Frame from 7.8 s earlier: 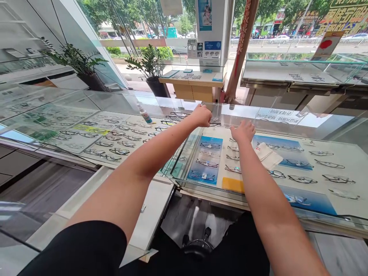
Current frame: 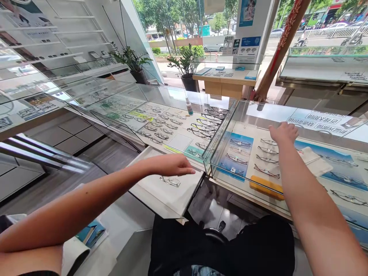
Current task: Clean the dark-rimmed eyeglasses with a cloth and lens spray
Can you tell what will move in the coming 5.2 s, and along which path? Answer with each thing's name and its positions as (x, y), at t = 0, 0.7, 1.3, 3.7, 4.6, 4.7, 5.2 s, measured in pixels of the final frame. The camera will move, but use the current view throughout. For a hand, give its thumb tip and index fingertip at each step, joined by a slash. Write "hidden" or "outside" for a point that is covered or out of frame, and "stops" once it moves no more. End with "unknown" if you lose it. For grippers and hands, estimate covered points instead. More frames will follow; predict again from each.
black-framed eyeglasses: (200, 133) (203, 132) (178, 179) (182, 143) (183, 139) stops
left hand: (194, 171)/(178, 174) (198, 133)/(199, 133) (164, 179)/(166, 180) (180, 145)/(183, 143) (202, 127)/(200, 126) (205, 123)/(205, 121) (207, 125)/(205, 125)

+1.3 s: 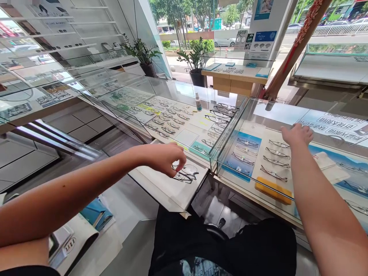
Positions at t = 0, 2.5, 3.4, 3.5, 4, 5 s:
black-framed eyeglasses: (185, 173) (188, 138) (191, 134) (191, 134) (191, 134) hidden
black-framed eyeglasses: (219, 120) (219, 120) (219, 120) (219, 120) (219, 118) (194, 145)
left hand: (172, 173)/(174, 173) (186, 140)/(189, 138) (211, 123)/(209, 122) (214, 119)/(214, 117) (215, 121)/(213, 121) (191, 145)/(191, 148)

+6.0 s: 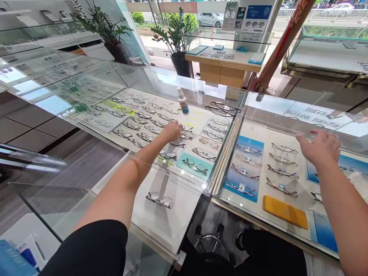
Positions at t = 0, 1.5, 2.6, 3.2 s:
left hand: (181, 134)/(183, 135) (190, 132)/(188, 132) (218, 111)/(217, 111) (220, 109)/(219, 111)

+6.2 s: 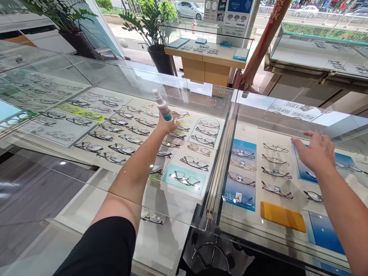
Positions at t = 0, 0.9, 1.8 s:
dark full-rim eyeglasses: hidden (185, 120) (187, 150)

